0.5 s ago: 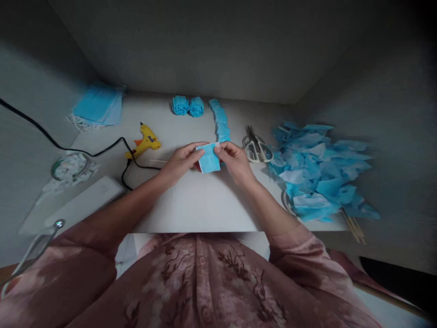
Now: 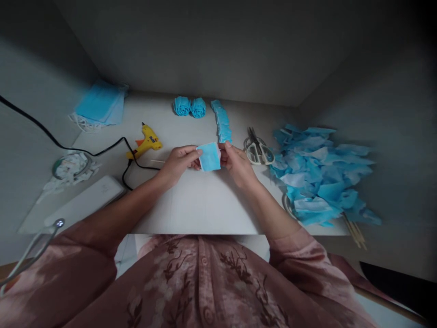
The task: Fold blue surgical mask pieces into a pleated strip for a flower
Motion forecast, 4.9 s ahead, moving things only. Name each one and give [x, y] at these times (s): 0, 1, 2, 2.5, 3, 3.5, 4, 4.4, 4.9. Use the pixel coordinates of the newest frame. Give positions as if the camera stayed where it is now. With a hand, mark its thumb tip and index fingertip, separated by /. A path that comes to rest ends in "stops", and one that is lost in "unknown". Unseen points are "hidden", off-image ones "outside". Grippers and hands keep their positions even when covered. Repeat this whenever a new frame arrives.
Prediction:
small blue and white mask piece: [210, 157] [209, 153] [209, 157] [209, 155] [213, 156] [212, 160] [206, 148] [200, 142] [205, 145]
left hand: [206, 151]/[203, 158] [198, 138]/[210, 159] [208, 160]/[209, 164] [204, 160]/[208, 160] [207, 163]/[211, 163] [209, 159]/[208, 153] [205, 153]/[203, 154] [200, 147]/[196, 151] [205, 152]/[201, 156]
right hand: [224, 141]/[215, 150] [213, 155]/[211, 160] [214, 151]/[211, 156] [227, 142]/[225, 131] [217, 149]/[219, 153] [213, 154]/[215, 157] [215, 151]/[209, 149] [222, 146]/[220, 136] [211, 157]/[209, 155]

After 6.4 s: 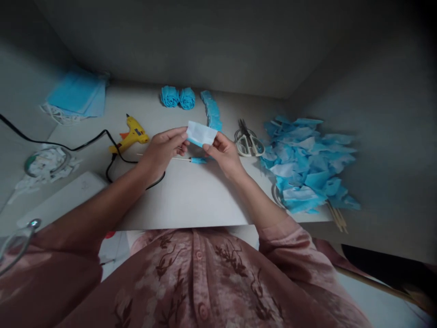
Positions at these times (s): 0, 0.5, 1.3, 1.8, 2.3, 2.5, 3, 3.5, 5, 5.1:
small blue and white mask piece: [201, 135] [202, 134] [203, 182] stops
white-handled scissors: [248, 138] [248, 138] [248, 136] [256, 125] [321, 141] [315, 158] [238, 176] [221, 173] [211, 177] [199, 189]
thin white tape roll: [244, 138] [244, 138] [244, 138] [248, 136] [254, 138] [255, 119] [203, 127] [198, 131] [210, 145] [210, 145]
left hand: [188, 136]/[192, 134] [200, 142]/[198, 145] [207, 173]/[209, 155] [235, 139]/[240, 141] [249, 141]/[250, 144] [246, 125]/[247, 125] [197, 135]/[201, 137] [186, 128]/[197, 142] [201, 152]/[199, 158] [202, 150]/[202, 156]
right hand: [203, 144]/[203, 138] [202, 144]/[204, 136] [247, 142]/[253, 139] [254, 127]/[259, 116] [360, 145]/[297, 126] [341, 176]/[289, 144] [260, 191]/[222, 167] [244, 182]/[208, 174] [208, 183]/[189, 176] [194, 202]/[183, 187]

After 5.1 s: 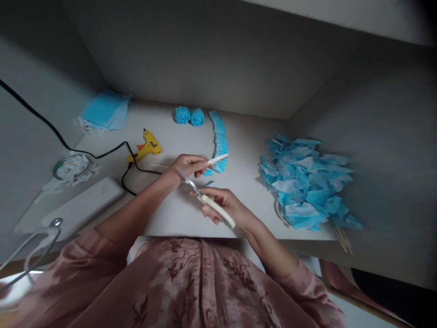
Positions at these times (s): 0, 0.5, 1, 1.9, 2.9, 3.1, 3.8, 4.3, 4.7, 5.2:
white-handled scissors: [206, 200] [225, 193] [224, 186] [229, 189] [277, 226] [276, 237] [244, 195] [247, 192] [253, 193] [232, 196]
thin white tape roll: [216, 159] [211, 153] [217, 158] [221, 160] [243, 159] [246, 159] stops
left hand: [210, 163]/[208, 169] [200, 149]/[204, 164] [210, 163]/[209, 175] [209, 171]/[207, 176] unknown
right hand: [202, 211]/[191, 196] [235, 201]/[213, 193] [231, 187]/[210, 182] [237, 186]/[213, 189] [306, 251]/[268, 214] [287, 238]/[268, 228] [256, 195]/[253, 195] [262, 193]/[259, 188] [270, 192]/[264, 186] [246, 195]/[241, 192]

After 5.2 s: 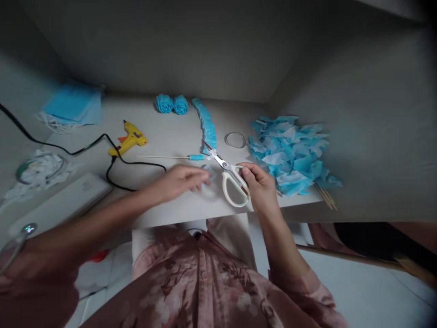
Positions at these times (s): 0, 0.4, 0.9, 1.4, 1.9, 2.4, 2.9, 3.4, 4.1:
small blue and white mask piece: [207, 177] [207, 177] [207, 177] [207, 177] [207, 177] [207, 177] [207, 177] [200, 180] [191, 169]
white-handled scissors: [228, 173] [230, 172] [217, 169] [228, 174] [227, 165] [230, 175] [233, 174] [228, 185] [228, 185]
left hand: [209, 176]/[210, 182] [232, 192]/[225, 209] [218, 183]/[211, 199] [226, 191]/[214, 205] [217, 167]/[213, 183] [195, 156]/[199, 159] [188, 156]/[192, 159] [195, 170]/[198, 159] [189, 163]/[193, 151]
right hand: [241, 169]/[235, 168] [248, 174]/[241, 170] [258, 165]/[254, 150] [235, 149]/[224, 159] [249, 169]/[240, 164] [248, 178]/[240, 175] [242, 172]/[235, 165] [207, 170]/[205, 169] [196, 166]/[194, 154]

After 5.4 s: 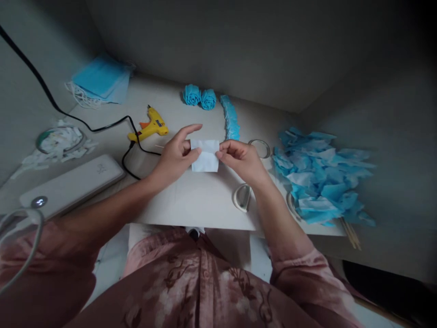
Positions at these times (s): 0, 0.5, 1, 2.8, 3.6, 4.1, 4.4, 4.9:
small blue and white mask piece: [205, 156] [203, 155] [207, 163] [206, 160] [206, 158] [207, 161] [208, 160] [215, 145]
left hand: [203, 150]/[202, 128] [210, 156]/[209, 161] [213, 170]/[206, 175] [209, 168]/[209, 170] [210, 165]/[208, 168] [210, 169]/[206, 172] [210, 168]/[204, 172] [208, 143]/[205, 153]
right hand: [215, 152]/[217, 154] [223, 152]/[219, 142] [218, 167]/[213, 169] unknown

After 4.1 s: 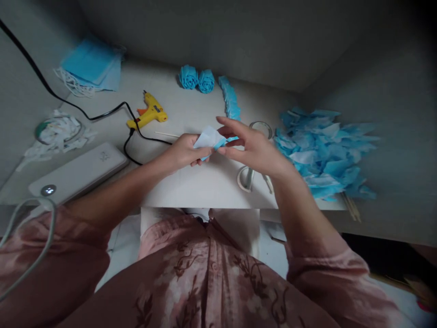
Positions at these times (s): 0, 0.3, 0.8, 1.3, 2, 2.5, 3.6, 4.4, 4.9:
small blue and white mask piece: [210, 140] [212, 139] [217, 123] [211, 124] [207, 123] [203, 121] [211, 125] [216, 141] [214, 143]
left hand: [213, 152]/[209, 154] [213, 151]/[208, 154] [210, 122]/[208, 135] [208, 128]/[205, 137] [206, 129]/[203, 142] [205, 128]/[202, 143] [208, 132]/[202, 139] [213, 142]/[207, 153] [212, 138]/[208, 149]
right hand: [218, 150]/[213, 120] [219, 143]/[212, 121] [216, 134]/[218, 111] [230, 140]/[233, 107] [214, 139]/[211, 140] [212, 126]/[212, 129] [214, 132]/[214, 109] [213, 132]/[211, 129] [217, 135]/[214, 134]

